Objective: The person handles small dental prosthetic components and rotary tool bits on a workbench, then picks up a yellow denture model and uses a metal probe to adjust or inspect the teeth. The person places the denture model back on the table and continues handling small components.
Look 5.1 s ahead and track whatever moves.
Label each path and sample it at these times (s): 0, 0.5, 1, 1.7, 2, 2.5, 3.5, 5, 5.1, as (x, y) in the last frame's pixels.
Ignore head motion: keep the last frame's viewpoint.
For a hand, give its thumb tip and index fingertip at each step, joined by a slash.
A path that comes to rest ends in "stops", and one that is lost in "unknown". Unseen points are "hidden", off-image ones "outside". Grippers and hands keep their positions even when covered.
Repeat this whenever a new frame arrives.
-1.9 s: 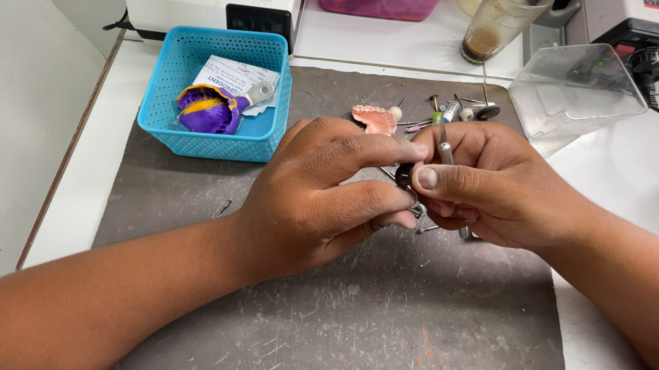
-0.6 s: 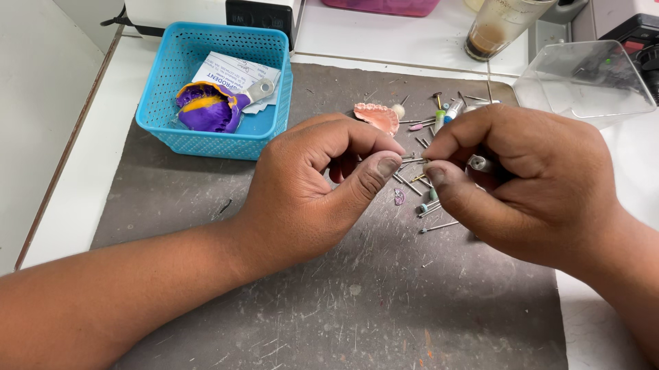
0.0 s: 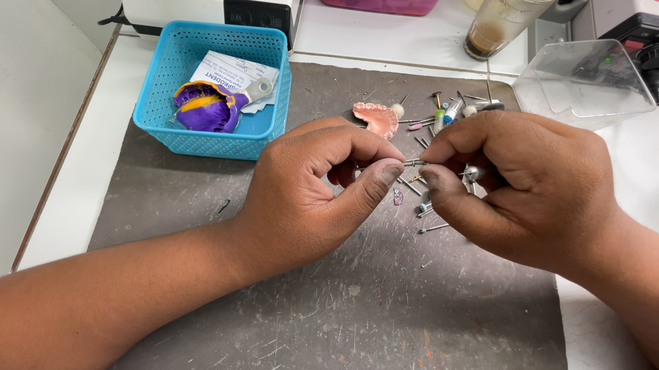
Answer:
silver craft knife: (472, 174) (470, 182) (469, 177) (464, 184) (474, 171) (496, 170) (506, 173) (495, 185) (475, 181)
thin metal mandrel: (404, 164) (398, 168) (398, 172) (395, 173) (411, 166) (410, 161) (412, 172) (417, 179) (416, 180)
left hand: (396, 174)/(394, 167) (400, 181)/(394, 170) (401, 187)/(396, 175) (399, 185)/(394, 175) (397, 174)/(405, 173) (393, 169)/(405, 172) (398, 182)/(404, 180) (404, 191)/(408, 191) (403, 189)/(405, 189)
right hand: (425, 173)/(443, 157) (428, 175)/(444, 158) (429, 180)/(444, 163) (421, 181)/(433, 162) (424, 178)/(430, 161) (425, 183)/(435, 150) (429, 181)/(440, 150) (426, 196)/(441, 168) (420, 190)/(445, 170)

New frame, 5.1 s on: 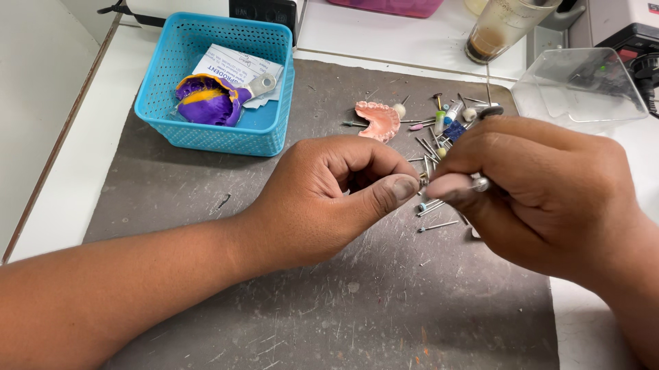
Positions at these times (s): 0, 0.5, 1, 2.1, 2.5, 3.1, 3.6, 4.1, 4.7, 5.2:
silver craft knife: (480, 184) (488, 182) (490, 212) (487, 233) (479, 239) (493, 222) (472, 181) (446, 265) stops
thin metal mandrel: (422, 182) (412, 175) (426, 214) (439, 225) (431, 219) (441, 228) (445, 228) (436, 234) (446, 224) (452, 223)
left hand: (411, 190)/(410, 191) (400, 186)/(407, 179) (414, 228)/(423, 214) (412, 231)/(407, 212) (410, 224)/(404, 209) (420, 261)/(417, 229) (422, 243)/(418, 227) (417, 250)/(417, 234) (417, 232)/(412, 216) (411, 227)/(409, 214)
right hand: (426, 192)/(451, 172) (427, 205)/(440, 170) (412, 247)/(434, 233) (452, 234)/(460, 220) (447, 232)/(464, 223) (460, 222)/(456, 242) (486, 204)/(472, 193) (462, 249)/(478, 234) (471, 236)/(486, 225) (452, 260)/(475, 219)

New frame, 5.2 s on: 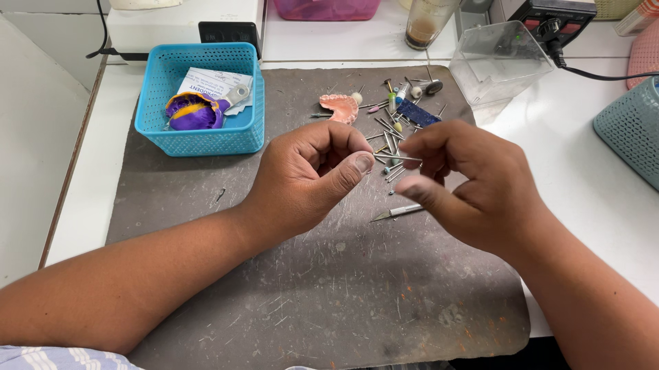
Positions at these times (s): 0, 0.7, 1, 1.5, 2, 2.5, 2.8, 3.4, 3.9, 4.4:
thin metal mandrel: (395, 157) (396, 167) (393, 165) (396, 168) (386, 179) (323, 156) (333, 158) (354, 161) (371, 164) (371, 164)
left hand: (368, 164)/(368, 161) (377, 178)/(374, 166) (377, 174)/(374, 163) (377, 179)/(370, 167) (376, 183)/(370, 178) (361, 148)/(362, 131) (357, 175)/(366, 169) (355, 163)/(357, 150) (323, 119)/(333, 98) (323, 161)/(338, 114)
right hand: (402, 184)/(414, 155) (406, 178)/(421, 169) (403, 181)/(422, 167) (397, 188)/(405, 169) (393, 190)/(393, 196) (414, 134)/(419, 130) (408, 146)/(412, 141) (393, 169)/(377, 159) (379, 148)/(374, 136) (378, 126)/(383, 116)

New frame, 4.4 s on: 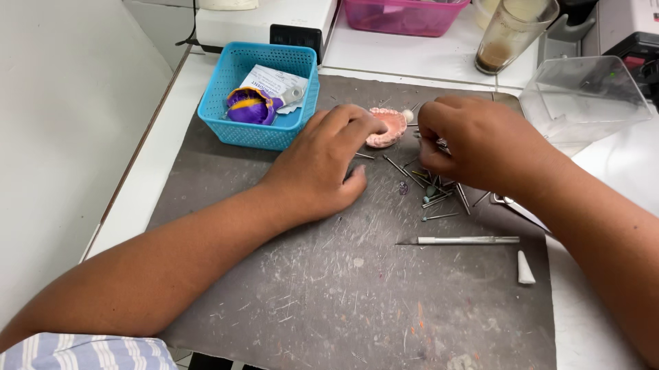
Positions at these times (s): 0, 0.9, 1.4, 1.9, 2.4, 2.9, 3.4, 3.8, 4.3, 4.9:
pink denture: (387, 126) (406, 134) stops
blue sandpaper strip: hidden hidden hidden (486, 159) (464, 154) hidden hidden hidden hidden hidden
left hand: (362, 170)/(382, 126) (364, 138)/(373, 122) (405, 147)/(390, 121) (386, 176)/(395, 156) (383, 190)/(398, 174) (385, 195)/(396, 180) (391, 187)/(400, 168) (403, 207)/(407, 193) (401, 196)/(401, 183) (391, 194)/(390, 182)
right hand: (425, 141)/(432, 132) (401, 146)/(405, 129) (420, 158)/(422, 142) (502, 160)/(493, 160) (477, 168)/(503, 168) (453, 184)/(440, 176) (433, 196)/(427, 185) (421, 185)/(426, 170) (427, 185)/(450, 170) (413, 197)/(414, 165)

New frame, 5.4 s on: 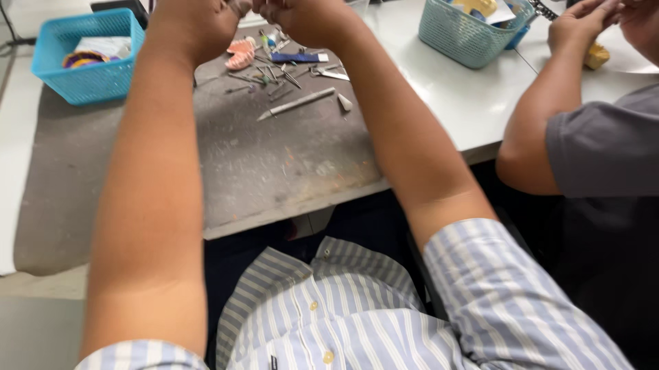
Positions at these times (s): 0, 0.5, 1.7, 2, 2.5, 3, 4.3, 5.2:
left hand: (245, 2)/(235, 5) (269, 40)/(255, 47) (265, 40)/(261, 39) (268, 43)/(263, 38) (269, 48)/(261, 40) (257, 61)/(259, 50) (272, 94)/(274, 81) (262, 66)/(261, 57)
right hand: (264, 14)/(260, 10) (274, 29)/(276, 34) (274, 48)/(280, 46) (281, 50)/(279, 47) (277, 55)/(282, 50) (286, 62)/(280, 56) (303, 93)/(292, 79) (303, 78)/(296, 64)

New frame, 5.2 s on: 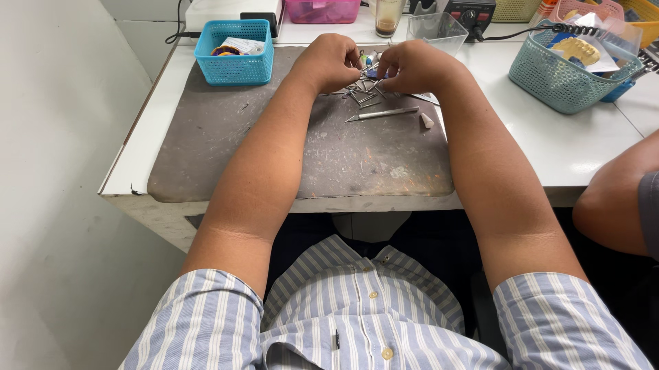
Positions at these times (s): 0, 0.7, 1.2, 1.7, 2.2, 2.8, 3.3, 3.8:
left hand: (354, 75)/(355, 68) (350, 67)/(332, 64) (345, 88)/(355, 76) (351, 81)/(354, 79) (347, 79)/(354, 72) (362, 44)/(361, 43) (366, 36)/(355, 44) (360, 37)/(350, 56)
right hand: (385, 89)/(382, 78) (365, 96)/(372, 90) (373, 69)/(380, 67) (376, 78)/(376, 71) (366, 82)/(367, 74) (366, 47)/(367, 45) (366, 46)/(376, 57) (368, 41)/(379, 54)

